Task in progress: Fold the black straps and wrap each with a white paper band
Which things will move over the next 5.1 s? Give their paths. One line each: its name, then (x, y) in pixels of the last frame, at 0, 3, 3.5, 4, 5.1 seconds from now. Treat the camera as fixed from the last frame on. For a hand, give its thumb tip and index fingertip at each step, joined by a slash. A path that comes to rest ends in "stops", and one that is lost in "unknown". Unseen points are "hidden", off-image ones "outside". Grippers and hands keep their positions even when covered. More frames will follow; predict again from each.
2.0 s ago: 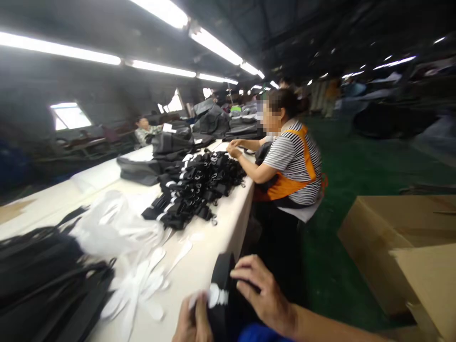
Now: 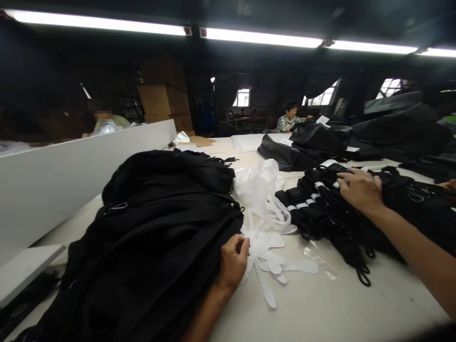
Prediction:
black strap with hooks: hidden hidden outside outside (356, 338)

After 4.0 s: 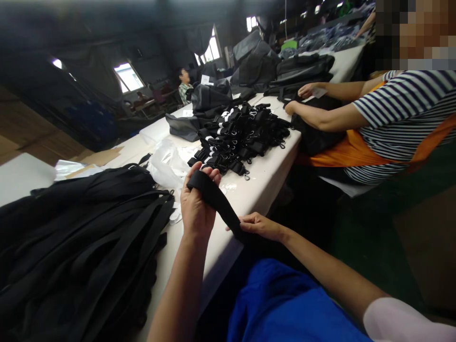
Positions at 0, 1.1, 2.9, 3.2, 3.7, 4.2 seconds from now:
black strap with hooks: (219, 202) (211, 212) (263, 218) (260, 223) (238, 196) (243, 203)
left hand: (206, 173)/(199, 165) (161, 175)/(177, 179) (267, 252)/(268, 242) (263, 231)/(261, 228) (231, 195)/(232, 196) (242, 206)/(239, 208)

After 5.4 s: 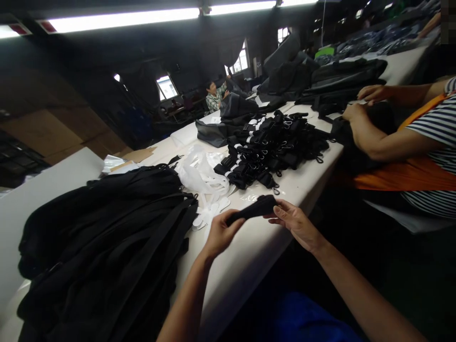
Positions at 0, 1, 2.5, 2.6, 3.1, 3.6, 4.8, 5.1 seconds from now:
black strap with hooks: (254, 209) (191, 203) (208, 211) (203, 211) (221, 234) (231, 233) (238, 230) (238, 232)
white paper band: hidden (251, 222) (219, 211) (212, 210) (222, 220) (230, 221) (235, 218) (238, 219)
left hand: (245, 219)/(243, 215) (193, 208)/(195, 203) (209, 210)/(211, 213) (208, 210)/(209, 214) (231, 229)/(236, 229) (230, 219)/(236, 216) (231, 224)/(236, 219) (232, 222)/(237, 221)
right hand: (275, 206)/(269, 204) (245, 221)/(239, 215) (213, 215)/(215, 208) (211, 219)/(212, 209) (232, 223)/(230, 227) (234, 219)/(236, 221) (234, 218)/(240, 221) (234, 217)/(242, 220)

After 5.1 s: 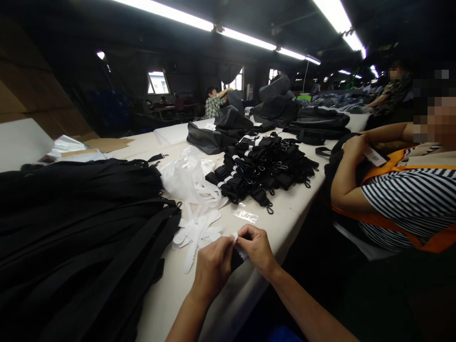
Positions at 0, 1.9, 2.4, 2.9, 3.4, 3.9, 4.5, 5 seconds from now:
black strap with hooks: (236, 256) (228, 241) (227, 244) (237, 252) (233, 251) (235, 248) (237, 244) (265, 154)
white paper band: (237, 240) (226, 237) (221, 239) (238, 242) (229, 237) (232, 240) (231, 235) (259, 158)
right hand: (232, 237)/(239, 241) (225, 235)/(232, 243) (224, 236)/(230, 247) (239, 237)/(241, 249) (236, 231)/(235, 239) (239, 232)/(236, 238) (238, 229)/(234, 231) (259, 159)/(259, 160)

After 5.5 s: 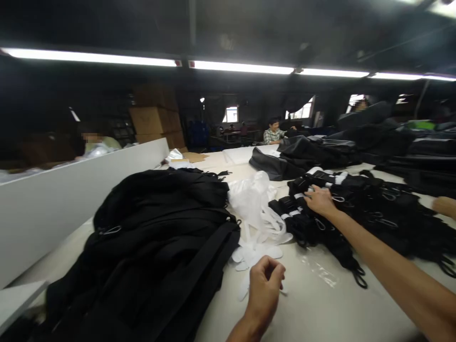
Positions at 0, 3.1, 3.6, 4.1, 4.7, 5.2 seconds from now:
black strap with slider buckle: hidden (292, 312) (291, 304) (270, 331) hidden outside

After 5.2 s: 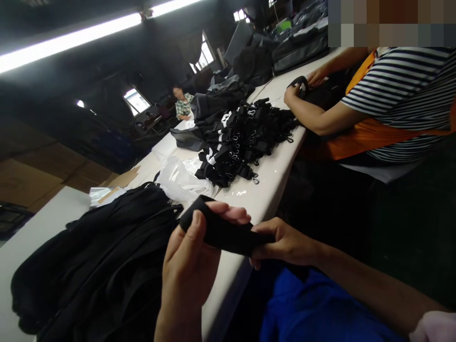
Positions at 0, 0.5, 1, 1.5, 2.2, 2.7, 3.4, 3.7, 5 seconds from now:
black strap with slider buckle: (224, 233) (232, 237) (229, 237) (223, 235) (225, 223) (223, 229) (239, 242) (267, 238) (269, 227)
left hand: (202, 211)/(223, 206) (187, 196)/(195, 194) (191, 214)/(199, 217) (169, 227)/(188, 232) (177, 203)/(186, 193) (180, 213)/(186, 202) (210, 246)/(226, 252) unknown
right hand: (251, 255)/(253, 259) (254, 256)/(244, 275) (250, 253)/(247, 252) (257, 251)/(253, 263) (260, 235)/(262, 246) (255, 242)/(250, 221) (266, 218)/(264, 220) (277, 194)/(279, 195) (270, 189)/(268, 192)

